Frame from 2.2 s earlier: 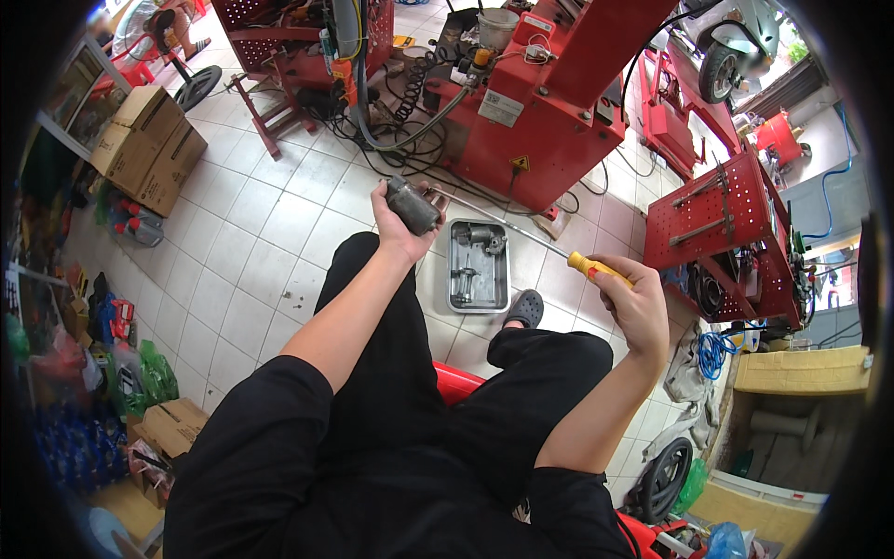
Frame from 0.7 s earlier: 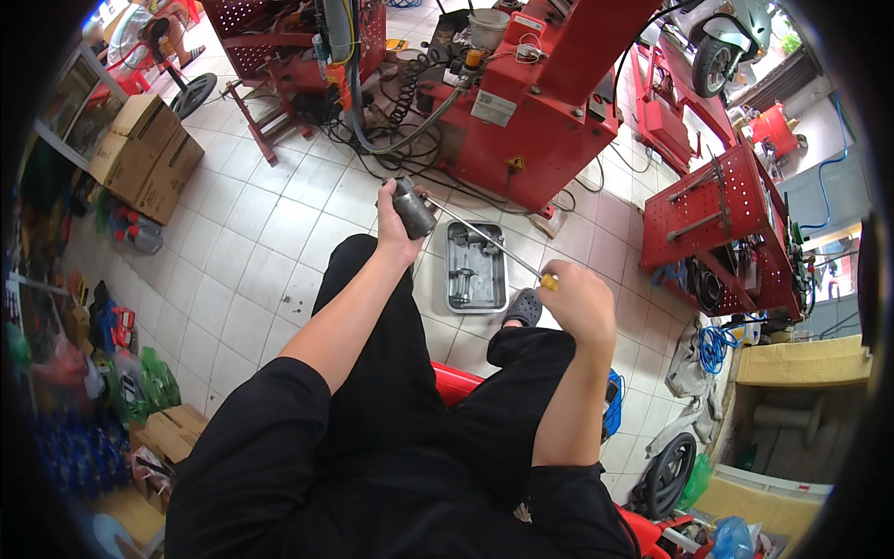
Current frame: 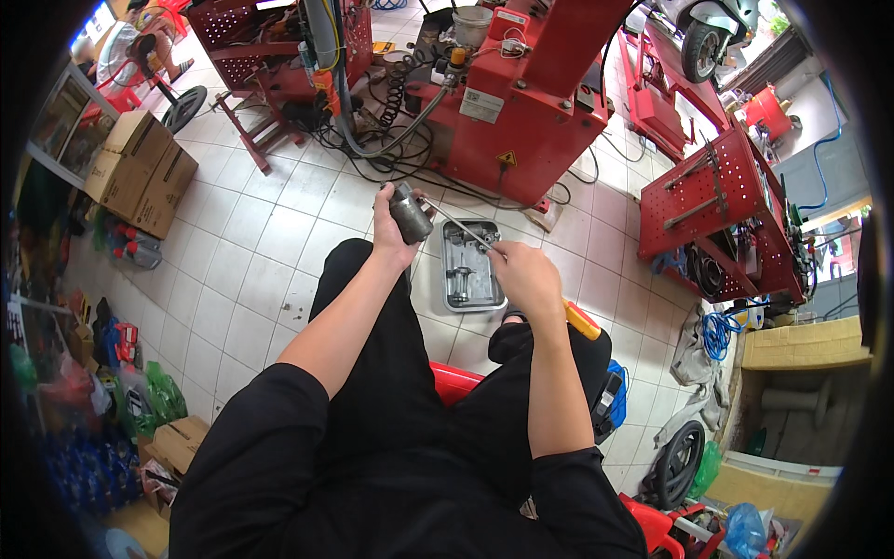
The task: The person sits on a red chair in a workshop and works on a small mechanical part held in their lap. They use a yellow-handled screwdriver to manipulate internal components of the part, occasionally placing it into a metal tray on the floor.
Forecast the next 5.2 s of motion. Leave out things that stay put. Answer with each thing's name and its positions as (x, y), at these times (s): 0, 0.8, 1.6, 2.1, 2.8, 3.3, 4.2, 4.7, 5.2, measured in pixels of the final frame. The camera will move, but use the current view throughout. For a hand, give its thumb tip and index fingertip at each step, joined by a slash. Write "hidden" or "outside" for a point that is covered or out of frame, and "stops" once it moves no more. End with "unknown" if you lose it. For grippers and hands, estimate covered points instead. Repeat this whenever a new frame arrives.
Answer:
long yellow-handled screwdriver: (506, 261) (504, 268) (503, 240) (499, 237) (496, 262) (491, 267) (488, 266) stops
left hand: (385, 184)/(415, 192) (400, 185)/(422, 192) (386, 185)/(417, 195) (419, 195)/(419, 196) (369, 190)/(414, 193) (377, 188)/(416, 196) stops
right hand: (494, 254)/(497, 253) (489, 253)/(495, 262) (502, 236)/(501, 242) (497, 240)/(489, 252) (487, 257)/(488, 261) (478, 256)/(480, 263) (478, 254)/(480, 265) (472, 259)/(484, 260) (467, 261)/(481, 259)

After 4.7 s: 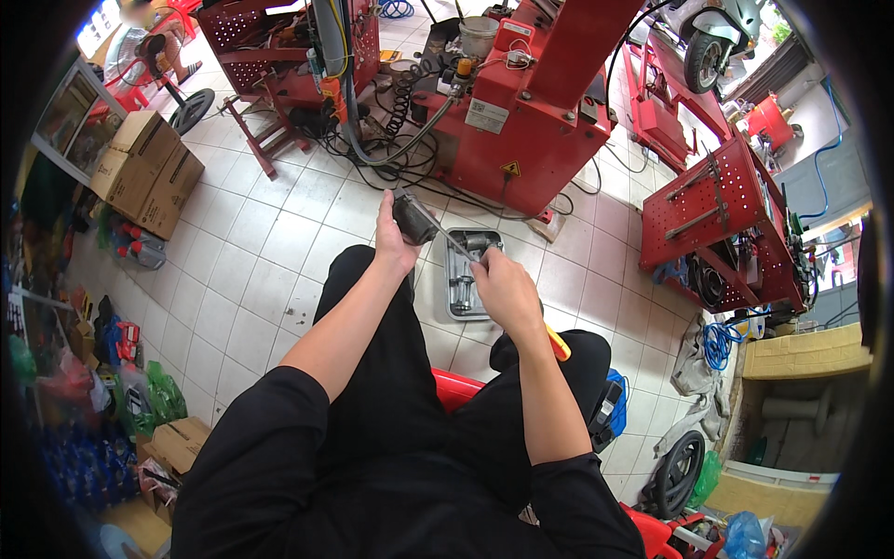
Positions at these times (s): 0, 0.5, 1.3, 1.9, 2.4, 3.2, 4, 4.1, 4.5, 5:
left hand: (384, 193)/(412, 200) (387, 191)/(412, 198) (391, 192)/(416, 201) (394, 192)/(415, 199) (398, 192)/(413, 199) (403, 192)/(406, 201) (396, 192)/(400, 200) (397, 192)/(402, 200) (400, 192)/(406, 202) (407, 196)/(412, 204)
right hand: (475, 267)/(487, 269) (471, 270)/(484, 268) (465, 265)/(478, 265) (461, 263)/(471, 267) (458, 259)/(470, 263) (459, 260)/(470, 260) (454, 256)/(467, 255) (455, 257)/(468, 257) (459, 256)/(469, 256) (463, 256)/(473, 257)

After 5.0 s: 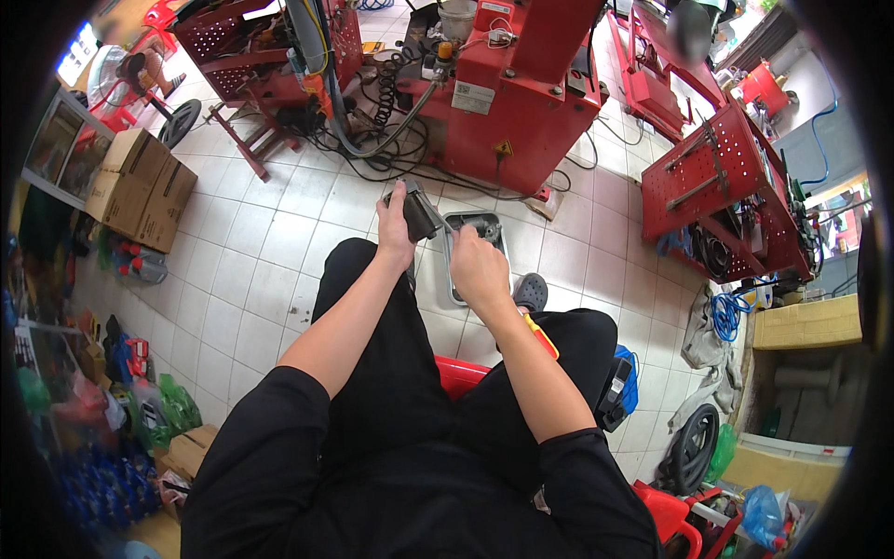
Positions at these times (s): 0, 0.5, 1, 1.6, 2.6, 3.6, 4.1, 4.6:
long yellow-handled screwdriver: (483, 268) (483, 271) (485, 265) (484, 268) (472, 268) (460, 277) (518, 242) (495, 279)
left hand: (395, 184)/(402, 192) (399, 189)/(403, 197) (385, 186)/(401, 195) (388, 185)/(406, 192) (384, 184)/(408, 189) (387, 183)/(414, 188) (371, 184)/(398, 187) (373, 184)/(417, 194)
right hand: (457, 241)/(467, 241) (469, 265)/(485, 254) (461, 244)/(472, 250) (457, 244)/(471, 246) (447, 243)/(453, 248) (439, 239)/(437, 261) (500, 219)/(506, 229) (492, 296)/(500, 301)

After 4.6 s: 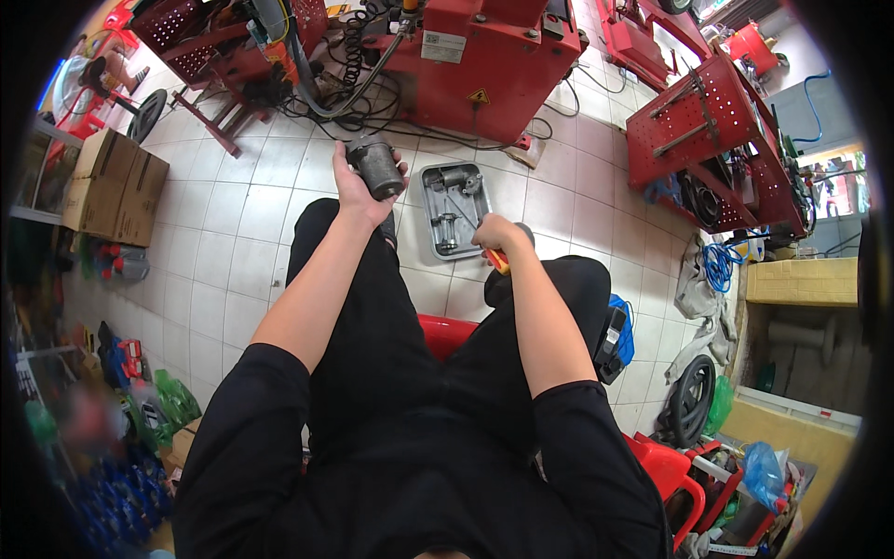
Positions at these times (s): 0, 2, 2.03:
dark cylindrical starter motor: (377, 166) (420, 163) (421, 162)
left hand: (338, 142)/(386, 147) (411, 151)/(413, 147) (411, 151)/(412, 147)
right hand: (475, 249)/(483, 254) (503, 247)/(504, 243) (503, 246)/(504, 243)

